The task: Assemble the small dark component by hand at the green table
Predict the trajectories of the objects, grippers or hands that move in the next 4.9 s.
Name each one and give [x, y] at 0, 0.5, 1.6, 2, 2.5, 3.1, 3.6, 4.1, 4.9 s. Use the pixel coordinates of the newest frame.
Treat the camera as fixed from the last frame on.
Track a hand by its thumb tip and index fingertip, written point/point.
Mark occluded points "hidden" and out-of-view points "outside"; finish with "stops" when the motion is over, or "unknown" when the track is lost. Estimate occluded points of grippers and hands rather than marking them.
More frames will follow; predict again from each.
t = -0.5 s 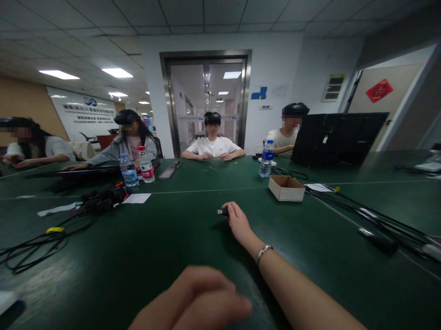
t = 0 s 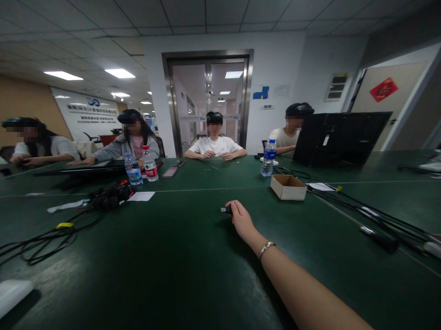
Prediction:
small black USB adapter with metal tip: [227, 210] [228, 210] [190, 211] [198, 211] [209, 210] [222, 209] [227, 213] stops
right hand: [231, 203]/[226, 208] [230, 203]/[226, 207] [215, 219]/[222, 200] [298, 198]/[298, 191] [363, 216]/[370, 219] [217, 214]/[215, 211] [225, 218]/[224, 212] stops

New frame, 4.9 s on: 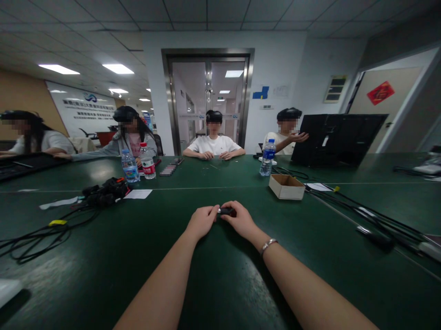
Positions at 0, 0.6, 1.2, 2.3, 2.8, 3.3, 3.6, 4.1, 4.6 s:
small black USB adapter with metal tip: [225, 212] [226, 212] [227, 210] hidden hidden [23, 265] stops
small black USB adapter with metal tip: [377, 238] [377, 238] [377, 238] [377, 238] [364, 230] [289, 219] [222, 215] stops
left hand: [218, 206]/[216, 220] [218, 205]/[215, 220] [218, 206]/[219, 212] [82, 228]/[78, 234] unknown
right hand: [223, 216]/[222, 209] [223, 217]/[222, 210] [223, 215]/[222, 209] [229, 209]/[228, 196] [350, 225]/[353, 226] [283, 219]/[278, 215] [219, 221]/[216, 202] [224, 222]/[226, 199] [227, 219]/[226, 213]

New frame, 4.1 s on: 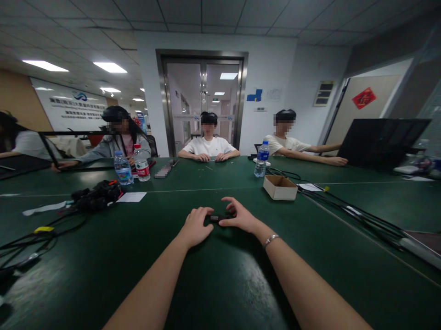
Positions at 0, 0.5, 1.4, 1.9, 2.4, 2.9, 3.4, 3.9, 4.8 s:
left hand: [211, 224]/[215, 212] [213, 219]/[214, 217] [214, 217]/[215, 216] [214, 218]/[215, 216] [213, 219]/[215, 215] [213, 217]/[215, 213] stops
right hand: [220, 224]/[222, 201] [223, 221]/[222, 215] stops

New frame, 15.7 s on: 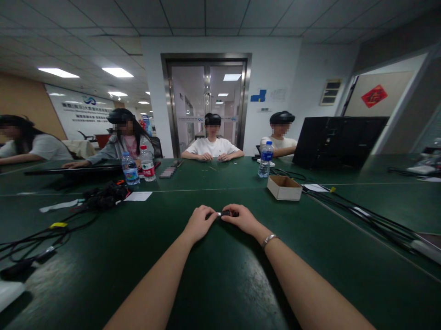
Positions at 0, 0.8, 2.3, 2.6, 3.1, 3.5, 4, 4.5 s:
small black USB adapter with metal tip: [225, 214] [225, 215] [310, 218] hidden hidden hidden hidden hidden
right hand: [222, 218]/[222, 214] [222, 219]/[221, 214] [303, 220]/[305, 218] [347, 219]/[344, 226] [355, 217]/[355, 228] unknown

